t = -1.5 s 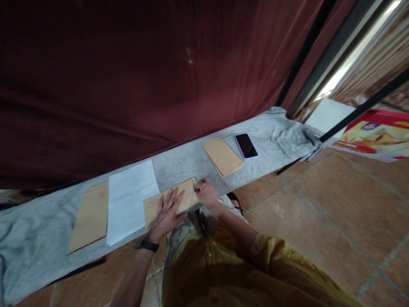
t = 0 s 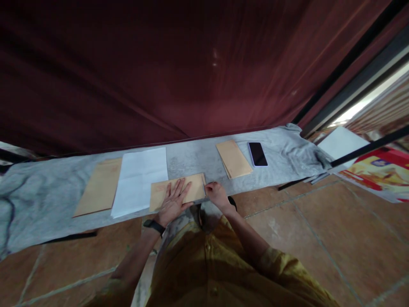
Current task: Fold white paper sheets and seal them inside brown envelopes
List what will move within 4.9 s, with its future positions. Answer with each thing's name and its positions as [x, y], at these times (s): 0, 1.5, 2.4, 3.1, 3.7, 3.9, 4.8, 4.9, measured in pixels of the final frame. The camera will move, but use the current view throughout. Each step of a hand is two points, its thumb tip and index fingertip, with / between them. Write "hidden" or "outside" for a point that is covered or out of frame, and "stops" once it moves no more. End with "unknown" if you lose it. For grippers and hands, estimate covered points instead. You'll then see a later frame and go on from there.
brown envelope: [178, 191] [179, 191] [191, 169] [196, 170] stops
left hand: [192, 203]/[190, 184] [191, 202]/[196, 189] [181, 196]/[187, 181] [192, 193]/[194, 185] [188, 195]/[195, 189] [188, 196]/[196, 189] [192, 192]/[195, 189] [192, 191]/[194, 189]
right hand: [209, 189]/[205, 192] [205, 177]/[201, 175] [208, 176]/[212, 179] [207, 188]/[205, 182] [207, 188]/[206, 186] stops

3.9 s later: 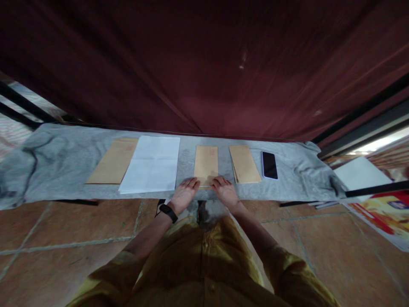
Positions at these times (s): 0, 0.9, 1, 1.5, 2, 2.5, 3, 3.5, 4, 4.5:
brown envelope: [206, 166] [206, 165] [206, 165] [206, 165] [206, 165] [205, 165] [205, 166] [206, 164] [209, 157] [208, 158]
left hand: [193, 190]/[202, 185] [198, 187]/[201, 185] [198, 186]/[200, 184] [198, 185]/[200, 183] [209, 199]/[212, 188] [204, 200]/[209, 189] [202, 193]/[204, 187] [199, 185]/[199, 176] [200, 176]/[201, 170] [210, 187]/[210, 177]
right hand: [213, 187]/[211, 184] [215, 188]/[212, 186] [215, 187]/[213, 186] [216, 186]/[214, 184] [216, 185]/[214, 184] [206, 193]/[203, 184] [213, 188]/[211, 181] [215, 182]/[218, 180] [217, 172]/[221, 173] [219, 173]/[220, 171]

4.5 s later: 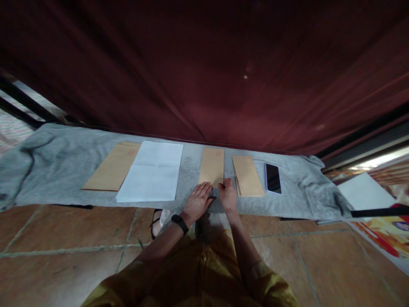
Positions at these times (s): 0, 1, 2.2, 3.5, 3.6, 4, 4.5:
left hand: [212, 199]/[213, 188] [204, 197]/[206, 186] [209, 198]/[214, 186] [204, 198]/[204, 184] stops
right hand: [222, 184]/[223, 182] [212, 197]/[214, 186] [210, 195]/[211, 185] [226, 203]/[228, 197] [232, 207]/[236, 212] [229, 200]/[228, 191] [213, 196]/[214, 185]

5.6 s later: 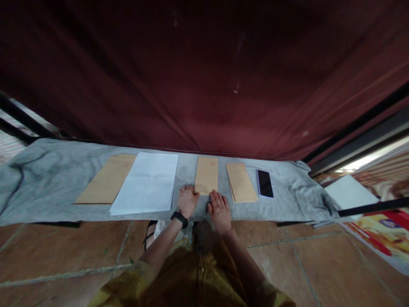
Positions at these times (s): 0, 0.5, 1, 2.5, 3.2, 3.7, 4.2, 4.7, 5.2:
left hand: [197, 193]/[196, 193] [212, 189]/[210, 190] [200, 194]/[197, 188] [206, 208]/[204, 195] [214, 201]/[216, 191] [215, 195]/[215, 184] [204, 195]/[205, 184] [194, 194]/[192, 187] [197, 192]/[196, 187]
right hand: [210, 204]/[210, 194] [210, 195]/[206, 191] [206, 196]/[207, 199] [213, 205]/[212, 195] [215, 206]/[213, 197] [214, 206]/[213, 196] [215, 207]/[214, 195] [217, 200]/[217, 193] [216, 192]/[219, 191]

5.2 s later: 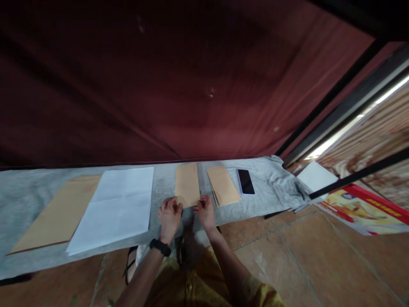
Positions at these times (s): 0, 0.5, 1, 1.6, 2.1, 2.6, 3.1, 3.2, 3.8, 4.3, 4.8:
brown envelope: [187, 184] [219, 179] [223, 183] [221, 184] [222, 184] [222, 183] [222, 187] stops
left hand: [178, 204]/[176, 199] [184, 208]/[185, 202] [208, 208]/[208, 199] [217, 203]/[220, 194] [218, 207]/[219, 195] [217, 207]/[218, 199] [205, 214]/[208, 205] [197, 217]/[200, 208] [140, 224]/[133, 212] [100, 236]/[71, 235] [95, 240]/[71, 237]
right hand: [198, 201]/[201, 199] [234, 191]/[237, 192] [239, 194]/[240, 194] unknown

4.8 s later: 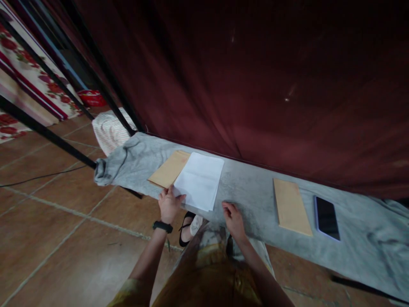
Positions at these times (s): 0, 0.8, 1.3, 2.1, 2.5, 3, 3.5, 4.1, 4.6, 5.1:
creased white paper sheet: [200, 180] [201, 179] [228, 185] [198, 178] [197, 180] [193, 180] [215, 192] [239, 197] [257, 173] [259, 186]
creased white paper sheet: hidden hidden [242, 191] [201, 179] [198, 180] [220, 180] stops
left hand: [183, 195]/[173, 186] [182, 192]/[179, 191] [211, 202]/[205, 200] [174, 191]/[172, 191] [169, 189]/[168, 186] [173, 180]/[174, 183] [193, 186]/[194, 184] [216, 203]/[215, 204] [221, 188]/[223, 179] [234, 194]/[236, 189]
right hand: [226, 210]/[221, 206] [221, 202]/[218, 199] [247, 208]/[247, 202] [210, 196]/[211, 187] [211, 197]/[209, 191] [218, 192]/[212, 195] unknown

